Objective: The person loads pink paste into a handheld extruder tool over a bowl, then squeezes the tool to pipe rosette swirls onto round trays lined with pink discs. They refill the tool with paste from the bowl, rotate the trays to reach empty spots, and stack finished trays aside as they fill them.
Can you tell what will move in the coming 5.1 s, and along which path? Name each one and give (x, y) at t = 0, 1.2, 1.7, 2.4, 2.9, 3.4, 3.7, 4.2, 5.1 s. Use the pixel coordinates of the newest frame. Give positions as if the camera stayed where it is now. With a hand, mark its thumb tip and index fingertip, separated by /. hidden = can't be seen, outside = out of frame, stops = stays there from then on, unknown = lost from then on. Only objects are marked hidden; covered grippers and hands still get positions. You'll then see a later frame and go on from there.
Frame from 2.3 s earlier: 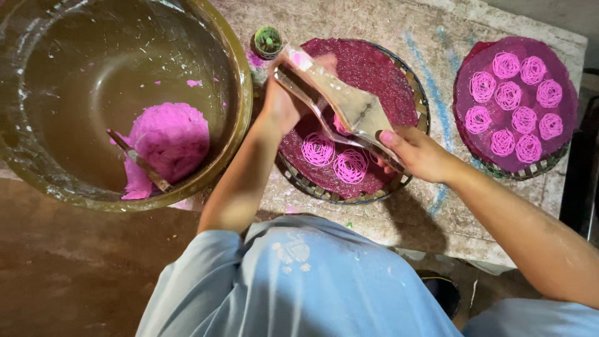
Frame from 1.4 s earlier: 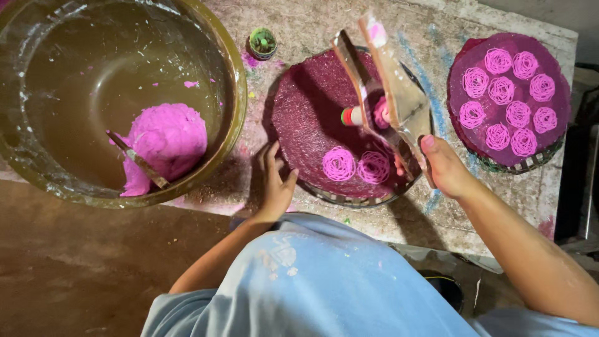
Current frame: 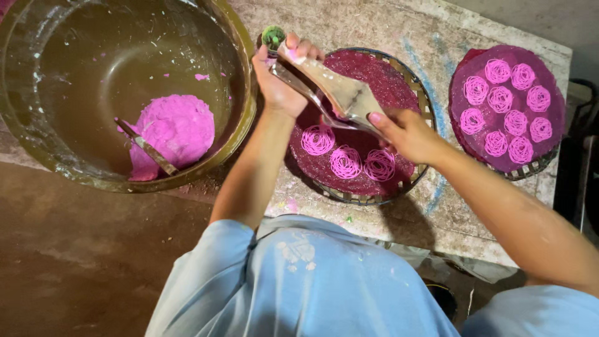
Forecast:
wooden paste extruder press: (339, 98) (330, 74) (336, 74) (350, 55) (372, 109) (384, 105) (377, 106) (391, 107) (490, 130)
left hand: (264, 40)/(291, 48) (247, 10)/(276, 29) (252, 15)/(279, 28) (306, 47)/(303, 45) (304, 42)/(336, 44) (321, 41)/(337, 61) (315, 40)/(331, 59) (350, 77)/(367, 93) (378, 145)/(378, 140)
right hand: (375, 118)/(381, 135) (366, 87)/(369, 107) (371, 83)/(377, 107) (377, 62)/(381, 78) (413, 118)/(406, 148) (416, 117)/(419, 138) (410, 118)/(406, 135) (430, 122)/(420, 135) (503, 181)/(465, 179)

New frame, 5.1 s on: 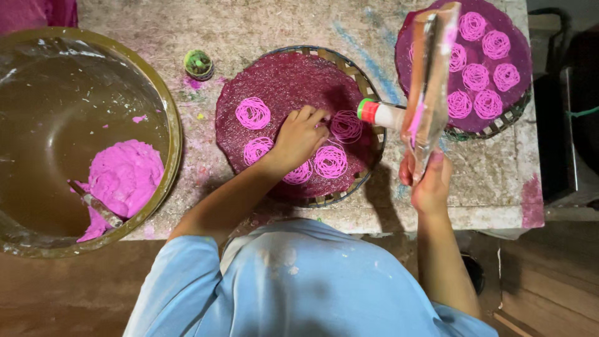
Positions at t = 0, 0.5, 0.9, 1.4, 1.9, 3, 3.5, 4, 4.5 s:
wooden paste extruder press: (421, 103) (455, 128) (212, 207) (90, 302) (5, 196) outside (8, 180) outside outside
metal spoon: (96, 204) (96, 204) (96, 204) (96, 204) (96, 204) (138, 204) (83, 144) (4, 152) (86, 139)
left hand: (326, 141)/(325, 136) (320, 167)/(319, 158) (232, 222)/(251, 182) (99, 269)/(120, 250) (6, 235)/(47, 204) outside (39, 190)/outside outside outside
right hand: (444, 154)/(413, 157) (461, 179)/(426, 186) (280, 242)/(284, 183) (108, 302)/(136, 274) (55, 125)/(5, 119) (154, 199)/(141, 195) (102, 141)/(108, 133) (44, 157)/(18, 141) (108, 150)/(93, 132)

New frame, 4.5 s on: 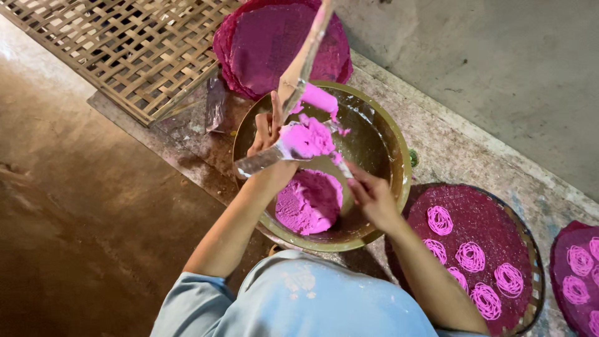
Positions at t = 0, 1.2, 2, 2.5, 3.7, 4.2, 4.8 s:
wooden paste extruder press: (295, 126) (301, 170) (280, 134) (280, 124) (302, 127) (237, 139) (245, 146)
metal spoon: (342, 167) (391, 182) (316, 156) (319, 177) (341, 166) (352, 172) (329, 204)
left hand: (298, 141)/(293, 111) (304, 185)/(310, 151) (284, 139)/(273, 112) (288, 144)/(277, 110) (306, 166)/(304, 143) (251, 176)/(244, 146) (262, 177)/(261, 165)
right hand: (349, 182)/(346, 165) (338, 188)/(339, 185) (329, 184)/(317, 154) (332, 193)/(322, 170) (338, 161)/(336, 147) (383, 188)/(365, 175) (345, 212)/(346, 214)

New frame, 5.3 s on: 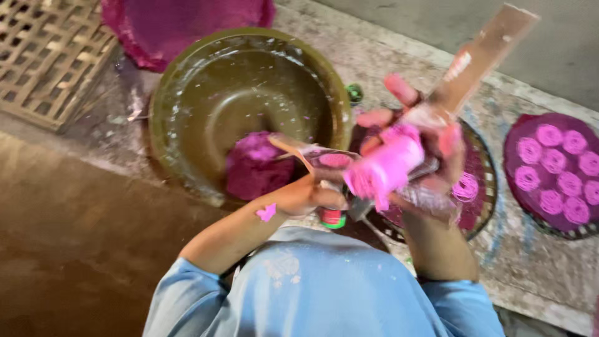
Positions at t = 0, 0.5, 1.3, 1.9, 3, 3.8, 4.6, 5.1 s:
wooden paste extruder press: (379, 164) (417, 195) (576, 211) (539, 194) (438, 173) (447, 164) (447, 177) (448, 148)
round woven tray with pink liner: (435, 178) (435, 178) (418, 176) (424, 178) (455, 175) stops
left hand: (348, 207)/(366, 189) (410, 216)/(429, 199) (392, 115)/(391, 107) (379, 188)/(375, 167) (390, 108)/(409, 121) (408, 99)/(431, 108) (393, 111)/(433, 111) (402, 79)/(419, 96)
right hand: (466, 139)/(403, 91) (452, 227)/(479, 201) (568, 272)/(531, 226) (534, 247)/(509, 213) (473, 202)/(456, 228) (477, 189)/(463, 208) (488, 201)/(460, 218) (478, 167)/(468, 192)

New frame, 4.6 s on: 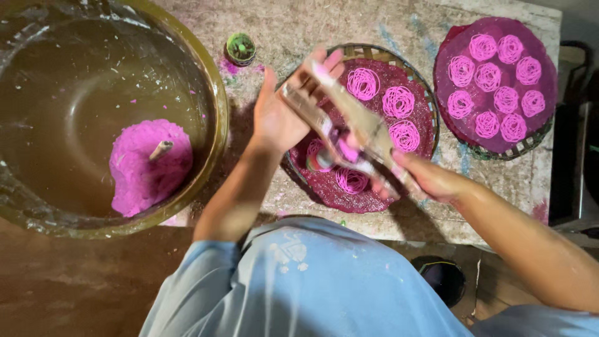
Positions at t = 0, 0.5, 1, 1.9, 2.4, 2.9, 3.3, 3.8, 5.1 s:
wooden paste extruder press: (351, 136) (347, 100) (355, 89) (371, 78) (346, 63) (353, 52) (358, 49) (402, 27) (349, 118)
left hand: (264, 71)/(317, 59) (267, 24)/(294, 43) (278, 19)/(300, 38) (294, 26)/(325, 17) outside/(298, 3) outside (317, 10)/(340, 30) (317, 72)/(308, 38) outside
right hand: (401, 151)/(379, 174) (386, 115)/(385, 142) (392, 105)/(396, 132) (405, 94)/(391, 124) (377, 70)/(380, 95) (384, 60)/(393, 84) (387, 53)/(380, 74) (422, 57)/(409, 77) (346, 168)/(319, 152)

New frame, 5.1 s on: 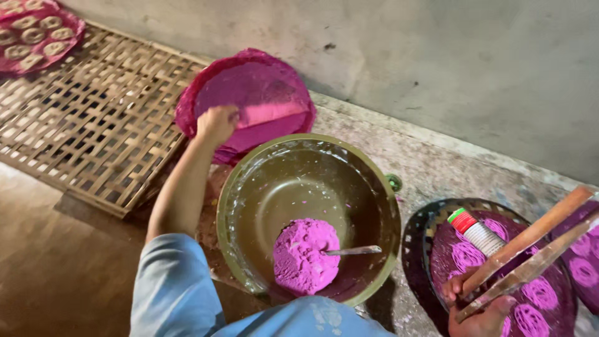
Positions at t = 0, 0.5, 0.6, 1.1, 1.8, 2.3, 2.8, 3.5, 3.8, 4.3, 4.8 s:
wooden paste extruder press: (515, 262) outside outside outside outside (313, 299) (255, 222) (253, 231) (248, 225) (296, 225) (277, 204)
metal spoon: (353, 251) (353, 251) (353, 251) (353, 251) (353, 251) (353, 251) (330, 248) (308, 251) (332, 278) (317, 241) (311, 243)
round pink mesh sheet: (253, 98) (435, 89) (483, 118) (499, 263) stops
left hand: (242, 112)/(245, 110) (475, 123)/(482, 115) (544, 160)/(550, 156) (547, 322)/(554, 317) outside (245, 274)/(259, 252) (267, 245)/(266, 229) (268, 230)/(242, 208) (268, 226)/(252, 204) (306, 245)/(298, 212) (277, 203)/(272, 197)
right hand: (519, 307)/(473, 284) outside outside outside outside (450, 335)/(444, 309) (336, 253)/(337, 239) (321, 253)/(323, 250) (349, 277)/(340, 269) (335, 244)/(336, 239) (335, 262)/(314, 231)

